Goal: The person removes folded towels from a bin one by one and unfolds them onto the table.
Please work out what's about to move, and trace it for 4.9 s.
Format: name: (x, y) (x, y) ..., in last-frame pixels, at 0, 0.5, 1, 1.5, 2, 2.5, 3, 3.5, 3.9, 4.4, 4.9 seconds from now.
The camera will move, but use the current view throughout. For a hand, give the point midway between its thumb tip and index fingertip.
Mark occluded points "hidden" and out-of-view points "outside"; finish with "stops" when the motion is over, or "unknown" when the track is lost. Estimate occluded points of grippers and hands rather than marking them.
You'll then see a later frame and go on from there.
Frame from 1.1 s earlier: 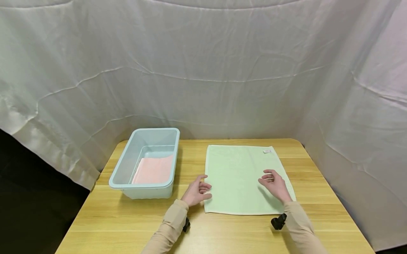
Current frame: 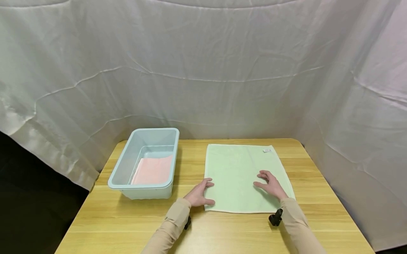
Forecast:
light green towel: (245, 176) (246, 175) (253, 174) (261, 173) (264, 172) (266, 171) (273, 169) (276, 168) stops
left hand: (215, 191) (215, 190) (222, 188) (230, 188) (233, 186) (235, 186) (243, 185) (248, 185) (248, 186) (245, 182) (237, 176)
right hand: (258, 177) (258, 177) (265, 175) (273, 174) (276, 173) (284, 176) (290, 176) (295, 175) (294, 175) (289, 174) (282, 172)

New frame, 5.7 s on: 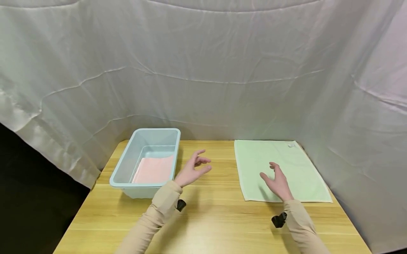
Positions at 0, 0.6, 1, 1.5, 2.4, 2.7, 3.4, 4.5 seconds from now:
light blue plastic bin: (148, 163) (148, 163) (148, 163) (148, 163) (156, 164) (161, 165) (178, 167) (199, 174)
pink towel: (154, 170) (154, 170) (154, 170) (154, 170) (161, 171) (167, 172) (181, 176) (200, 184)
left hand: (210, 158) (177, 154) (151, 151) (126, 155) (132, 166) (139, 166) (155, 170) (175, 177)
right hand: (267, 167) (259, 166) (257, 167) (254, 168) (254, 169) (253, 169) (244, 167) (213, 159)

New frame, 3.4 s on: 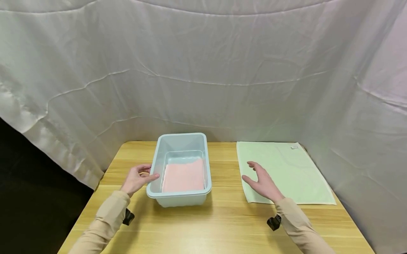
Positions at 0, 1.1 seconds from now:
light blue plastic bin: (181, 169) (201, 175)
pink towel: (184, 177) (202, 185)
left hand: (158, 170) (178, 178)
right hand: (247, 169) (216, 160)

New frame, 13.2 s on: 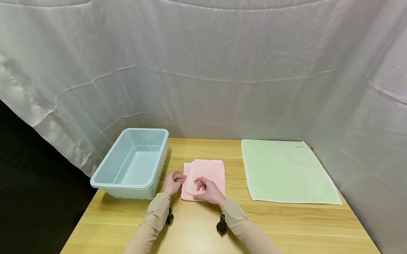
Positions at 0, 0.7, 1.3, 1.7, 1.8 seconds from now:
left hand: (184, 177) (184, 177) (185, 176) (193, 175) (195, 175)
right hand: (194, 191) (198, 186) (205, 182) (214, 175) (218, 173)

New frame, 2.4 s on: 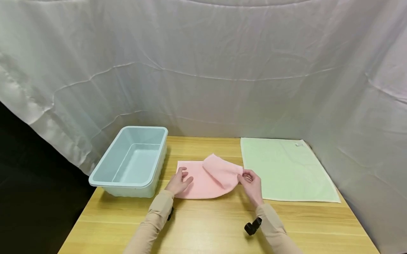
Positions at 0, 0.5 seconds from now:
right hand: (240, 174) (251, 192)

